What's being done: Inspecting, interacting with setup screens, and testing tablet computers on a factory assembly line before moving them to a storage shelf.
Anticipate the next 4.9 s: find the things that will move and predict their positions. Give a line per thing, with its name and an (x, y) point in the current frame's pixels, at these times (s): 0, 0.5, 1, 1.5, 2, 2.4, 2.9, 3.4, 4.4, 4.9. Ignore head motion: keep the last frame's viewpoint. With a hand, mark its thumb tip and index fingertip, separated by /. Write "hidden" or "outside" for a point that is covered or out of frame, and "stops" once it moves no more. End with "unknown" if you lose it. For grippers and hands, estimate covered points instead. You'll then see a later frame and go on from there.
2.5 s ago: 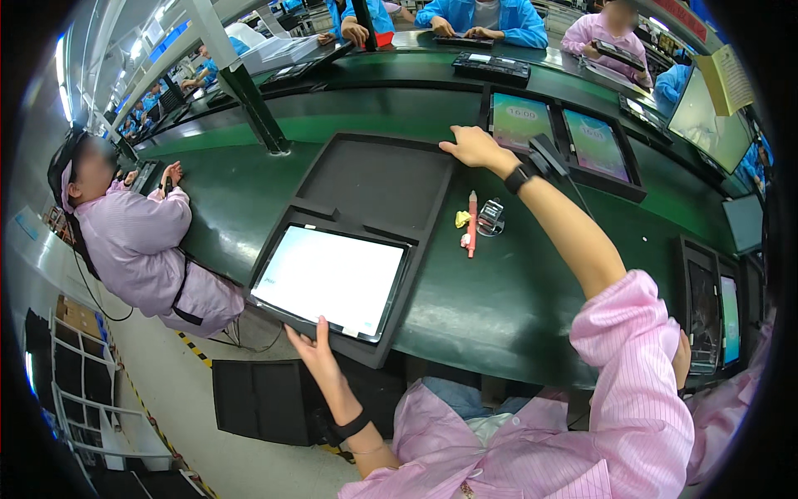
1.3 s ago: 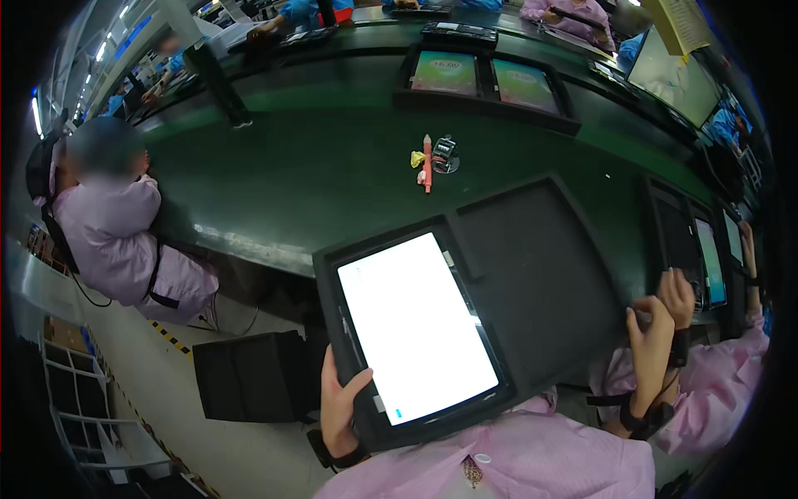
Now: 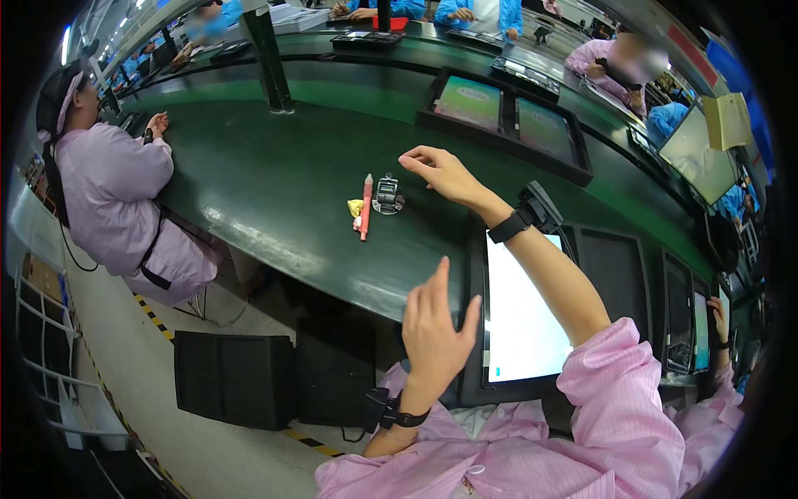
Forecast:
grey tablet with protective film: (526, 306) (526, 306) (526, 306) (526, 306) (524, 311) (536, 301) (574, 363) (580, 332) (648, 410) (636, 403)
left hand: (473, 300)/(445, 263) (470, 293)/(462, 274) (470, 289)/(461, 270) (468, 293)/(460, 272) (477, 310)/(458, 273) (473, 290)/(460, 257) (637, 283)/(635, 258) (537, 223)/(517, 195) (631, 400)/(614, 417) (540, 397)/(522, 418)
right hand: (399, 161)/(401, 160) (385, 177)/(377, 183) (383, 165)/(375, 175) (548, 293)/(547, 262) (562, 333)/(589, 305) (558, 331)/(550, 315) (548, 404)/(561, 377) (594, 375)/(596, 367) (695, 315)/(684, 357) (614, 336)/(602, 397)

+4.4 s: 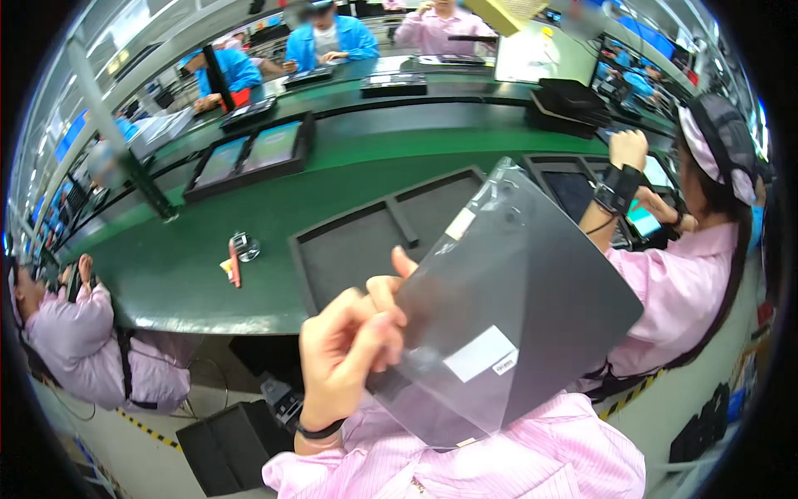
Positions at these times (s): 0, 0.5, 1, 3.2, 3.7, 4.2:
grey tablet with protective film: (499, 312) (479, 311) (479, 305) (530, 345) (632, 301) (706, 269)
left hand: (384, 309)/(385, 332) (319, 338)/(323, 362) (298, 345)/(304, 365) (312, 267)/(311, 239) (287, 190)/(291, 190) (461, 91)/(467, 91)
right hand: (537, 190)/(548, 236) (382, 262)/(400, 321) (381, 264)/(398, 321) (464, 275)/(476, 295) (582, 182)/(589, 230) (674, 131)/(682, 177)

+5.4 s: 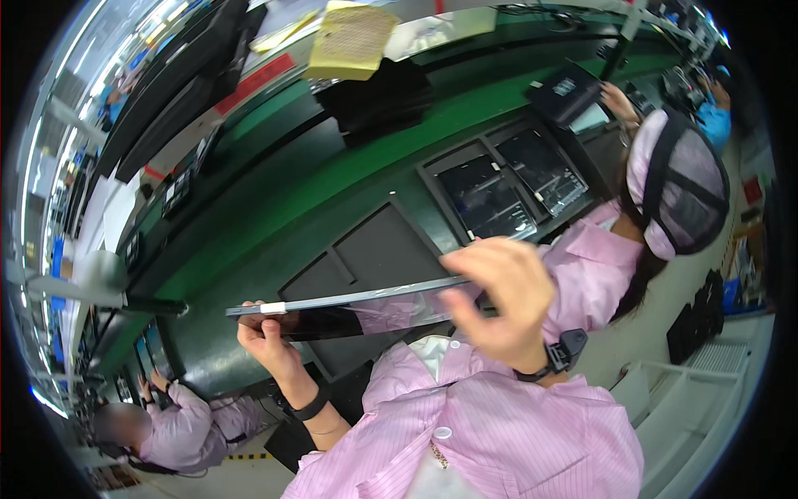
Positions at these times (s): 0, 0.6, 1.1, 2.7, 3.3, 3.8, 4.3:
grey tablet with protective film: (355, 312) (248, 314) (253, 316) (258, 328) (252, 310) (244, 287) (247, 323)
left hand: (267, 324)/(264, 314) (179, 298)/(208, 290) (172, 257)/(203, 273) (167, 284)/(185, 293) (203, 292)/(212, 296) (204, 294)/(212, 277) (193, 346)/(200, 310)
right hand: (445, 288)/(459, 263) (293, 305)/(306, 313) (268, 235)/(277, 238) (272, 420)/(258, 417) (262, 309)/(257, 278) (255, 308)/(249, 278) (326, 284)/(321, 265)

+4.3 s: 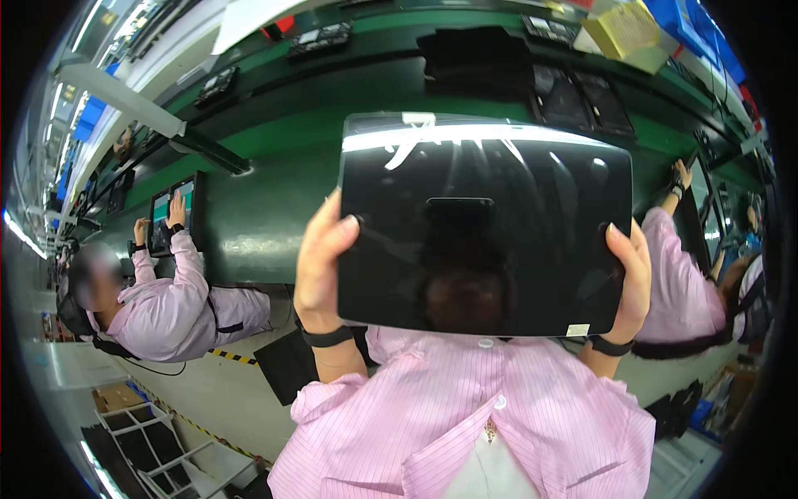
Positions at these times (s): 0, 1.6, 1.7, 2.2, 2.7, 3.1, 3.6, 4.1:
grey tablet with protective film: (484, 227) (451, 248) (440, 276) (345, 314) (353, 256) (416, 249) (437, 246) (445, 226)
left hand: (352, 226)/(370, 174) (427, 307)/(424, 292) (414, 322)/(408, 301) (349, 359)/(344, 353) (354, 319)/(345, 306) (400, 297)/(388, 272) (410, 296)/(407, 268) (424, 207)/(411, 184)
right hand: (609, 230)/(597, 206) (467, 182)/(452, 184) (401, 197)/(399, 197) (342, 204)/(340, 204) (384, 157)/(355, 177) (456, 180)/(441, 179) (481, 188)/(468, 194) (552, 220)/(538, 219)

